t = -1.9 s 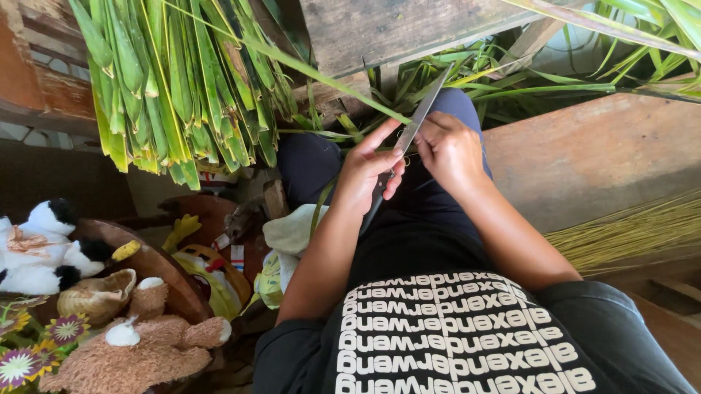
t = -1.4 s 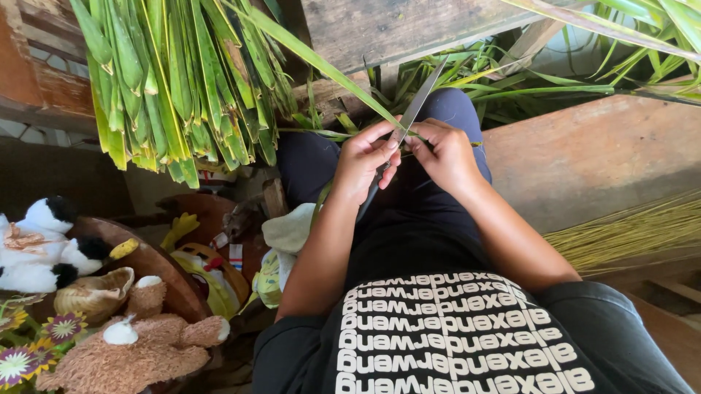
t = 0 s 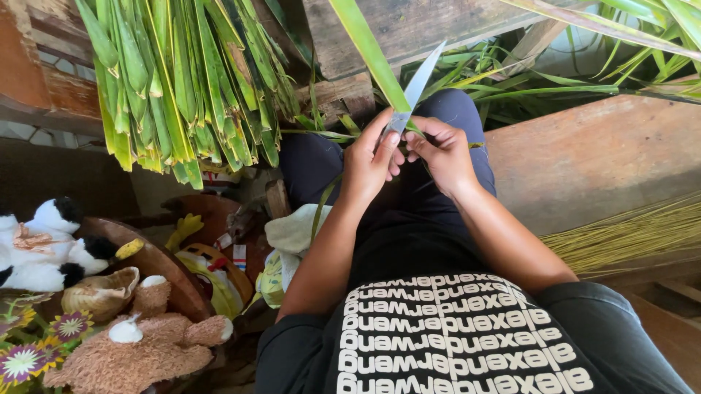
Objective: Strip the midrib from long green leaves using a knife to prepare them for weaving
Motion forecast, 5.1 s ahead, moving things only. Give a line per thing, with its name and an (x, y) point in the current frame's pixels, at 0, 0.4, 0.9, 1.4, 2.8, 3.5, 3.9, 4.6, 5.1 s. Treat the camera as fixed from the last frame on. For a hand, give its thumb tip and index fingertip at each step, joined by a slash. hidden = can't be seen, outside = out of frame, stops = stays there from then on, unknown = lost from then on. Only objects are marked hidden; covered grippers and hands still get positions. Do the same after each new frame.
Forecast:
black-handled knife: (395, 127) (396, 129) (387, 124) (367, 106) (372, 105) (376, 111) (362, 102) (376, 110) (357, 90)
long green palm leaf with thin midrib: (372, 57) (348, 64) (354, 76) (333, 80) (346, 82) (353, 91) (350, 100) (362, 104) (356, 102)
left hand: (394, 134)/(391, 111) (394, 142)/(394, 112) (385, 131)/(382, 106) (363, 121)/(356, 96) (370, 120)/(361, 94) (374, 123)/(370, 98) (362, 115)/(352, 90) (375, 120)/(370, 95) (355, 105)/(345, 80)
right hand: (407, 136)/(405, 128) (409, 135)/(407, 119) (404, 135)/(399, 119) (402, 129)/(388, 126) (404, 128)/(394, 125) (387, 121)/(383, 118) (396, 137)/(390, 134) (378, 123)/(374, 115) (387, 123)/(380, 117)

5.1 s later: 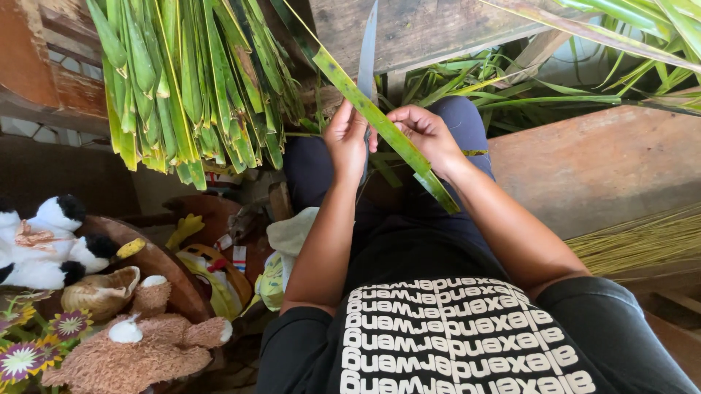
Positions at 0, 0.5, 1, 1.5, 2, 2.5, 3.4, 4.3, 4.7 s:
black-handled knife: (365, 93) (365, 90) (349, 81) (355, 79) (325, 63) (365, 91) (392, 132) (383, 129) (404, 142)
long green palm leaf with thin midrib: (364, 105) (367, 105) (362, 107) (368, 103) (355, 71) (345, 73) (340, 82) (334, 87) (366, 77)
left hand: (362, 107)/(353, 83) (364, 103)/(358, 82) (346, 95)/(335, 75) (352, 90)/(342, 72) (329, 75)/(311, 52) (366, 102)/(355, 76) (391, 139)/(387, 110) (385, 134)/(371, 100) (404, 151)/(396, 111)
right hand: (394, 126)/(387, 120) (367, 111)/(360, 99) (373, 118)/(364, 105) (375, 110)/(365, 96) (396, 110)/(385, 100) (405, 117)/(393, 117) (415, 134)/(407, 133) (411, 146)/(401, 138) (417, 131)/(412, 132)

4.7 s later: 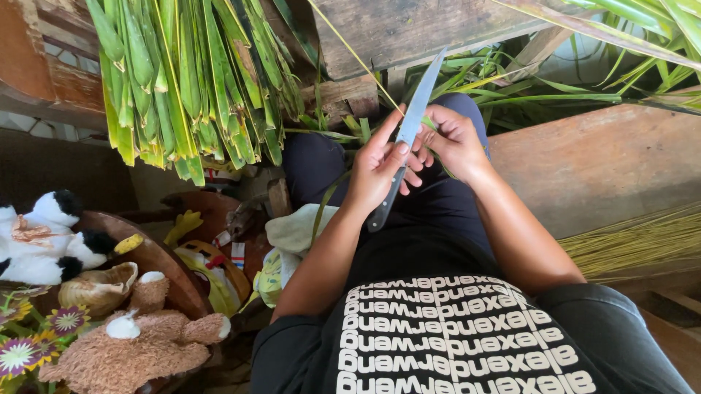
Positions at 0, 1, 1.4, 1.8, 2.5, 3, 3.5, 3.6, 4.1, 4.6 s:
black-handled knife: (405, 138) (399, 140) (394, 135) (396, 135) (375, 122) (332, 103) (404, 139) (418, 151) (380, 122) (386, 124)
long green palm leaf with thin midrib: (367, 70) (368, 70) (365, 70) (365, 70) (352, 72) (377, 72) (508, 75) (526, 114) (461, 113) (468, 155)
left hand: (405, 147)/(397, 106) (400, 147)/(389, 102) (396, 141)/(383, 96) (398, 142)/(386, 100) (380, 127)/(364, 87) (338, 114)/(314, 84) (402, 152)/(388, 102) (413, 166)/(419, 128) (379, 134)/(376, 102) (386, 138)/(382, 100)
right hand: (418, 127)/(413, 128) (414, 126)/(409, 126) (414, 130)/(406, 124) (411, 128)/(404, 121) (411, 135)/(402, 124) (418, 130)/(411, 123) (434, 99)/(443, 92) (440, 98)/(452, 92) (416, 140)/(410, 140) (416, 126)/(408, 121)

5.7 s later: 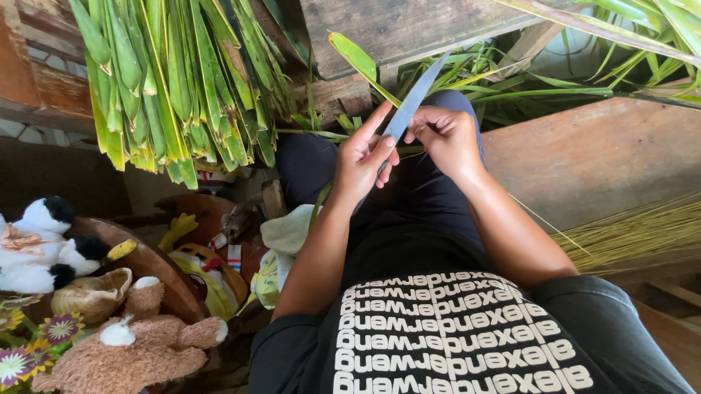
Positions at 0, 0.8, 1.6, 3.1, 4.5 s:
black-handled knife: (392, 134) (373, 119) (363, 122) (402, 141) (358, 110)
long green palm leaf with thin midrib: (455, 153) (445, 159) (460, 166) (482, 179) (473, 183)
left hand: (391, 142)/(386, 103) (375, 128)/(363, 93) (364, 129)/(348, 89) (402, 149)/(396, 101) (360, 117)/(341, 84)

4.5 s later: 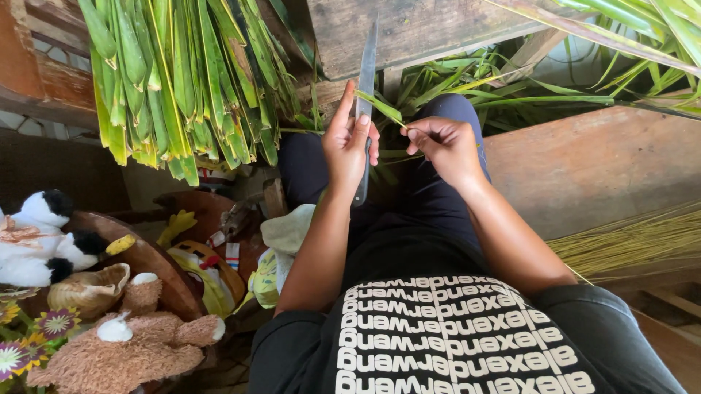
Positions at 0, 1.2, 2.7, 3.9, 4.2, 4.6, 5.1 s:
black-handled knife: (364, 109) (390, 133) (373, 124) (335, 105) (394, 133) (393, 133) (348, 114)
long green palm leaf with thin midrib: (476, 186) (503, 193) (498, 182) (505, 183) (502, 184) (502, 185) (508, 183)
left hand: (365, 117)/(348, 84) (390, 137)/(371, 97) (374, 129)/(361, 99) (337, 114)/(318, 87) (393, 142)/(375, 99) (394, 142)/(385, 105) (348, 119)/(335, 90)
right hand: (412, 134)/(404, 130) (425, 124)/(415, 120) (415, 132)/(408, 131) (417, 136)/(410, 134) (417, 127)/(409, 126) (415, 130)/(408, 130) (420, 137)/(413, 137)

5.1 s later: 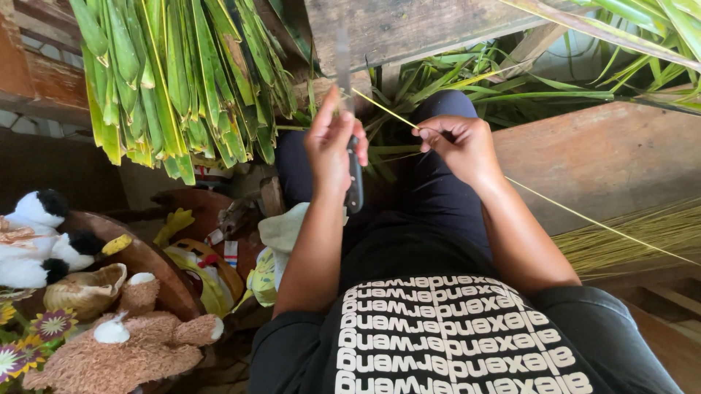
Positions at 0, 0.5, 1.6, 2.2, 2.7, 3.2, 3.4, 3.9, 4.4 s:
black-handled knife: (347, 109) (414, 143) (361, 110) (409, 135) (399, 129) (356, 111) (381, 126) (385, 128) (375, 121)
long green palm leaf with thin midrib: (509, 180) (508, 189) (513, 178) (508, 180) (501, 176) (507, 178) (503, 178) (482, 163) (479, 165)
left hand: (347, 115)/(334, 85) (412, 152)/(403, 108) (363, 118)/(345, 82) (407, 144)/(395, 99) (399, 139)/(390, 104) (355, 118)/(343, 87) (382, 131)/(367, 93) (385, 134)/(372, 96) (375, 131)/(363, 98)

